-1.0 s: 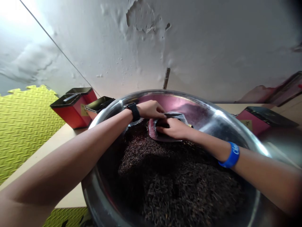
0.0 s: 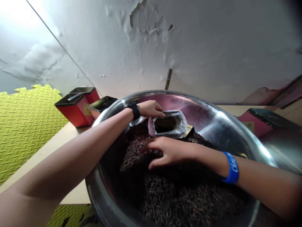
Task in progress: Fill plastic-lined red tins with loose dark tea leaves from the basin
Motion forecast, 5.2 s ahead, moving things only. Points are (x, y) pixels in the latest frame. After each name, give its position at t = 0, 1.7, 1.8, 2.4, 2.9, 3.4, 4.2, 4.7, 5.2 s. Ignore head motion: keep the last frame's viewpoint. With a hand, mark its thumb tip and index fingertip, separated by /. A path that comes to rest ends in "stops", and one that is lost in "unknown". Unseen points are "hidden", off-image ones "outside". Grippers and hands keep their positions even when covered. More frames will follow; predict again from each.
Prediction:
handful of dark tea leaves: hidden (166, 120) (165, 122) (165, 184) (165, 120) (162, 133) (157, 162) (162, 129) hidden
right hand: (152, 165)/(144, 154) (160, 126)/(158, 122) (162, 124)/(159, 121) (174, 204)/(156, 187) (159, 125)/(157, 120) (154, 150)/(150, 149) (154, 174)/(148, 166) (160, 133)/(158, 133) (152, 168)/(147, 145)

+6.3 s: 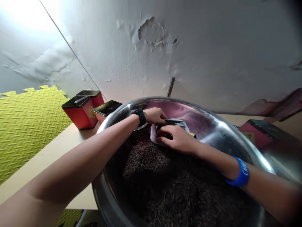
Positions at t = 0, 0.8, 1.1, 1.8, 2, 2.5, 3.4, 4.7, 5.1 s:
handful of dark tea leaves: (165, 134) (160, 196) (158, 170) (155, 213) (158, 214) hidden hidden (158, 146) (166, 126)
right hand: (159, 140)/(157, 139) (173, 220)/(152, 196) (159, 189)/(144, 176) outside/(139, 216) outside/(147, 218) unknown

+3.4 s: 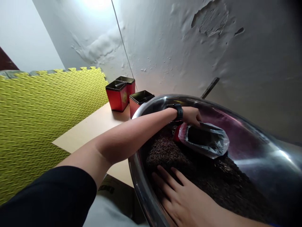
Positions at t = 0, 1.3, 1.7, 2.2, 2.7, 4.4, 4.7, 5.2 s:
handful of dark tea leaves: hidden (198, 150) (204, 131) (200, 130) hidden (210, 129) (203, 129) (193, 150)
right hand: (163, 211)/(157, 194) (190, 156)/(188, 153) (202, 132)/(198, 129) (204, 134)/(210, 128) outside/(164, 189) (202, 136)/(198, 129) (202, 134)/(200, 126) (192, 189)/(177, 161)

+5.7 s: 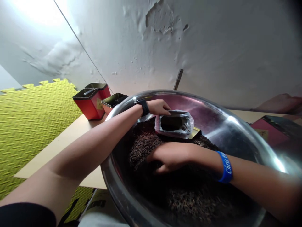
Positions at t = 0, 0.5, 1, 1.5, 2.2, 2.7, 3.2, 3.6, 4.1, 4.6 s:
handful of dark tea leaves: (155, 165) (167, 126) (165, 120) (157, 140) (143, 175) (142, 158) (167, 122) (163, 131) (156, 145) hidden
right hand: (158, 175)/(148, 165) (161, 135)/(157, 132) (165, 122)/(162, 117) (150, 177)/(138, 150) (148, 194)/(132, 166) (149, 164)/(143, 168) (167, 126)/(166, 125) (155, 182)/(142, 164) (162, 145)/(149, 147) (155, 140)/(154, 138)

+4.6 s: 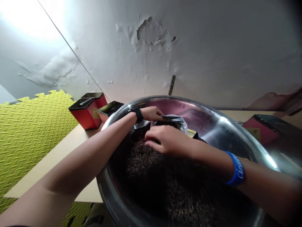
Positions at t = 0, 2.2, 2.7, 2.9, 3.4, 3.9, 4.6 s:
handful of dark tea leaves: hidden hidden (167, 124) (166, 133) (164, 163) (169, 122) (160, 161)

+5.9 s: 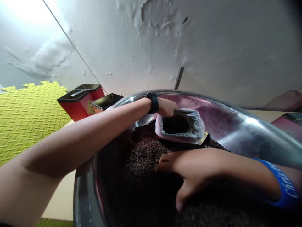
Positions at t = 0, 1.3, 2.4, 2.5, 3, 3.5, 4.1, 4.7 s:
handful of dark tea leaves: hidden hidden hidden (166, 180) (173, 148) (176, 158) (179, 169) (172, 133)
right hand: (186, 217)/(157, 174) (169, 201)/(156, 180) (174, 211)/(151, 178) (181, 214)/(153, 178) (169, 152)/(161, 152) (171, 155)/(162, 149) (184, 182)/(172, 178) (170, 139)/(167, 137)

